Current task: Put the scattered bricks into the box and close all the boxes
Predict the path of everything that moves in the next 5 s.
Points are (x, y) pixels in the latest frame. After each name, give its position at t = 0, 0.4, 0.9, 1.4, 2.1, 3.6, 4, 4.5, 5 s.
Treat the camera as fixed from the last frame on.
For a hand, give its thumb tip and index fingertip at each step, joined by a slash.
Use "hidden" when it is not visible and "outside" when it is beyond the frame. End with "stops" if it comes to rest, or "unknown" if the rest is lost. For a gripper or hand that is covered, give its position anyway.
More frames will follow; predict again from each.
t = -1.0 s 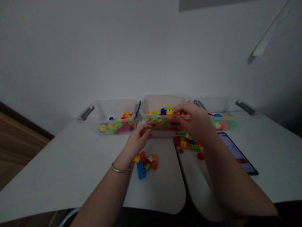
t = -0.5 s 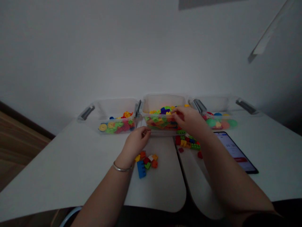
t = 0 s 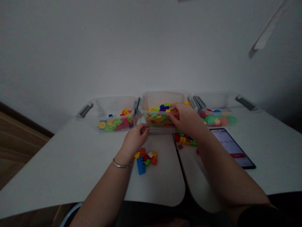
small white brick: (150, 154) (150, 154) (152, 154) (153, 150) (154, 134) (145, 124) (148, 125) (151, 127) (155, 128)
small yellow-orange brick: (154, 154) (154, 154) (156, 154) (157, 145) (157, 134) (182, 108) hidden hidden hidden
left hand: (148, 129)/(149, 129) (146, 127)/(147, 124) (145, 128)/(147, 124) (146, 129)/(149, 126) (154, 137)/(155, 133) (146, 124)/(146, 123) (149, 125)/(147, 123) (156, 129)/(152, 126) (156, 129)/(152, 127)
right hand: (169, 113)/(170, 111) (156, 135)/(152, 134) (156, 153)/(151, 156) (157, 147)/(154, 150) (158, 135)/(156, 133) (184, 111)/(181, 109) (180, 110)/(173, 104) (155, 131)/(150, 126) (157, 129)/(152, 127)

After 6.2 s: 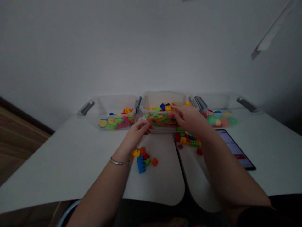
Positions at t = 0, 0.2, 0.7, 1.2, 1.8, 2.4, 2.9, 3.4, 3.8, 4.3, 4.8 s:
small orange brick: (155, 161) (155, 161) (155, 161) (156, 160) (156, 148) (182, 108) (184, 111) hidden hidden hidden hidden
small orange brick: (143, 151) (143, 151) (143, 151) (143, 151) (143, 151) (143, 151) (143, 151) (143, 151) (144, 149) (150, 141) (160, 118)
left hand: (152, 124)/(151, 127) (151, 124)/(150, 127) (150, 121)/(149, 125) (150, 121)/(149, 125) (150, 121)/(149, 125) (149, 123)/(147, 127) (148, 123)/(147, 127) (145, 119)/(143, 122) stops
right hand: (174, 113)/(169, 108) (176, 112)/(170, 104) (157, 138)/(152, 141) (156, 163)/(154, 155) (156, 147)/(157, 146) (187, 109)/(178, 106) (189, 111)/(181, 111) (177, 113)/(172, 112) (150, 147)/(143, 148) (153, 143)/(150, 144) (163, 119)/(155, 117)

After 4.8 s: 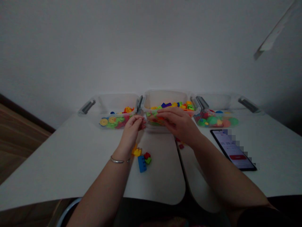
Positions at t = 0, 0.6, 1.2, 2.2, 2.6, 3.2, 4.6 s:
small orange brick: (160, 119) (168, 108) hidden hidden hidden hidden hidden
small dark red brick: (147, 155) (147, 155) (147, 155) (148, 155) (152, 144) (154, 138) hidden
small green brick: (148, 161) (148, 161) (148, 161) (149, 161) (151, 149) (153, 142) (148, 122)
left hand: (144, 118)/(142, 120) (145, 119)/(143, 120) (143, 118)/(143, 120) (144, 118)/(143, 120) (144, 118)/(143, 120) (149, 122)/(149, 123) (152, 123)/(150, 121)
right hand: (163, 120)/(155, 117) (171, 114)/(164, 108) (159, 127)/(153, 127) (149, 158)/(147, 155) (151, 145)/(149, 144) (156, 139)/(152, 141) (171, 111)/(169, 109)

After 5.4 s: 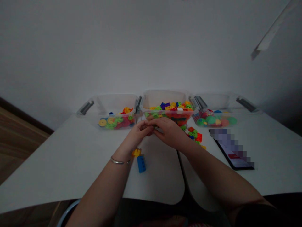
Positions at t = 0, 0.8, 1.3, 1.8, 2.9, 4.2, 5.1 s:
long blue brick: (141, 164) (141, 164) (141, 164) (141, 164) (153, 153) (172, 102) (163, 109)
long yellow brick: (137, 153) (137, 153) (137, 153) (137, 153) (147, 146) (147, 140) (147, 141)
long yellow brick: hidden hidden hidden (126, 156) hidden hidden (147, 150)
left hand: (155, 127)/(153, 127) (149, 123)/(148, 125) (147, 124)/(148, 126) (138, 141)/(141, 137) (142, 154)/(144, 142) (142, 147)/(144, 142) (141, 146)/(144, 144)
right hand: (153, 130)/(147, 124) (162, 118)/(160, 108) (161, 120)/(159, 108) (169, 128)/(162, 114) (154, 167)/(150, 154) (176, 106)/(171, 101) (162, 126)/(161, 107)

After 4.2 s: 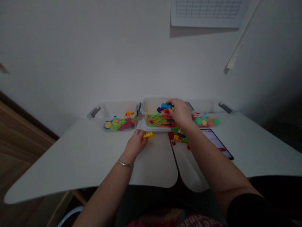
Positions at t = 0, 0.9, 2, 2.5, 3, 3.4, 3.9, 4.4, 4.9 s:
long blue brick: (167, 106) (160, 109) stops
long yellow brick: (149, 135) (149, 135) (170, 112) stops
long yellow brick: hidden (151, 138) (146, 138) (146, 138) (147, 136) (144, 135) stops
small bright red brick: (129, 147) (129, 147) (129, 147) (129, 147) (129, 147) (129, 147) (147, 145) (155, 133) (162, 109)
right hand: (169, 108)/(166, 105) (160, 121)/(159, 108) (173, 115)/(170, 114) (170, 114)/(170, 111) (167, 121)/(169, 109) (149, 144)/(148, 134) (146, 147)/(146, 142) (155, 133)/(150, 131) (161, 117)/(158, 110)

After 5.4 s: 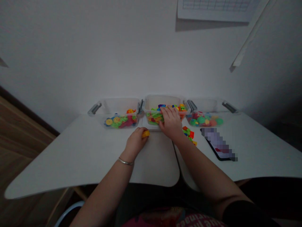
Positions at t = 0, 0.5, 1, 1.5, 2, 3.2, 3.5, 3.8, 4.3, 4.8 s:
long yellow brick: (146, 134) (148, 134) (151, 136) (155, 127) (154, 109) (152, 114) stops
left hand: (146, 137)/(147, 131) (149, 136)/(149, 131) (152, 138)/(153, 133) (148, 136)/(148, 127) (148, 137)/(149, 128) (149, 137)/(151, 130) (149, 137)/(152, 130) (149, 138)/(152, 131) (150, 138)/(152, 132) (166, 140)/(168, 135)
right hand: (160, 121)/(160, 109) (158, 132)/(156, 124) (155, 134)/(154, 133) (160, 128)/(158, 126) (160, 109)/(155, 108) (172, 118)/(165, 113) (175, 129)/(173, 126) (173, 137)/(174, 132) (175, 135)/(174, 133) (178, 134)/(178, 132)

